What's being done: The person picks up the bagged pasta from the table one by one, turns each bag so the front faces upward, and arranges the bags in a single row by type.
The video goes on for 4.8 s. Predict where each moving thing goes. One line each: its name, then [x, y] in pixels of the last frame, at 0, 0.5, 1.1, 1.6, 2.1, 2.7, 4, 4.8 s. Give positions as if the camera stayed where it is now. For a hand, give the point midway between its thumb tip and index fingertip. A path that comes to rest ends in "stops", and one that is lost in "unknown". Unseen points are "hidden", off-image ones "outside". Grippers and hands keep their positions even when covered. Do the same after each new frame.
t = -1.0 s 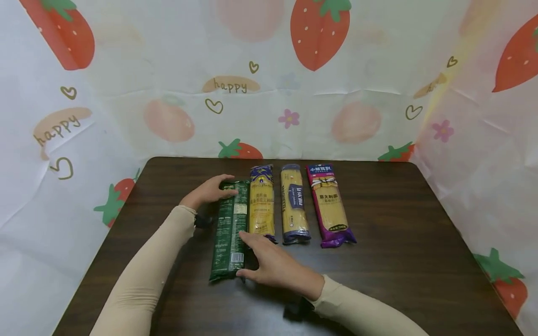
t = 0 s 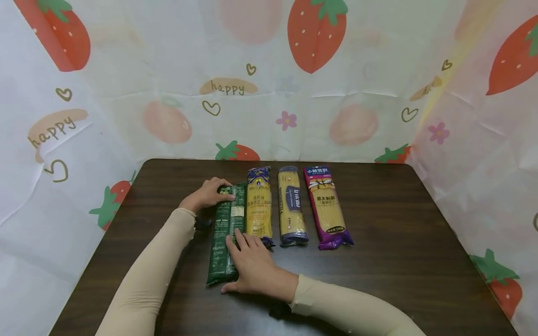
green spaghetti bag with red label: [227, 233] [227, 234] [227, 230] [237, 229] [247, 227] [252, 224] [255, 215] [257, 207]
left hand: [233, 190] [232, 192] [228, 186] [234, 182] [235, 174] [239, 179] [241, 174] [236, 169]
right hand: [223, 255] [225, 252] [227, 251] [238, 248] [248, 247] [255, 246] [262, 225] [265, 221]

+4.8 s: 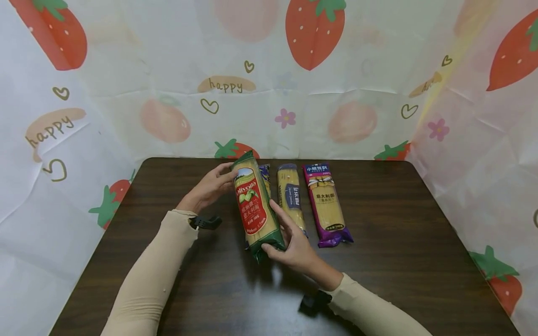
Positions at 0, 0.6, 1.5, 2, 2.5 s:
green spaghetti bag with red label: [256, 205] [248, 210] [228, 210] [224, 208] [222, 207]
left hand: [235, 167] [232, 171] [224, 173] stops
right hand: [264, 219] [257, 226] [235, 227] [231, 224] [228, 222]

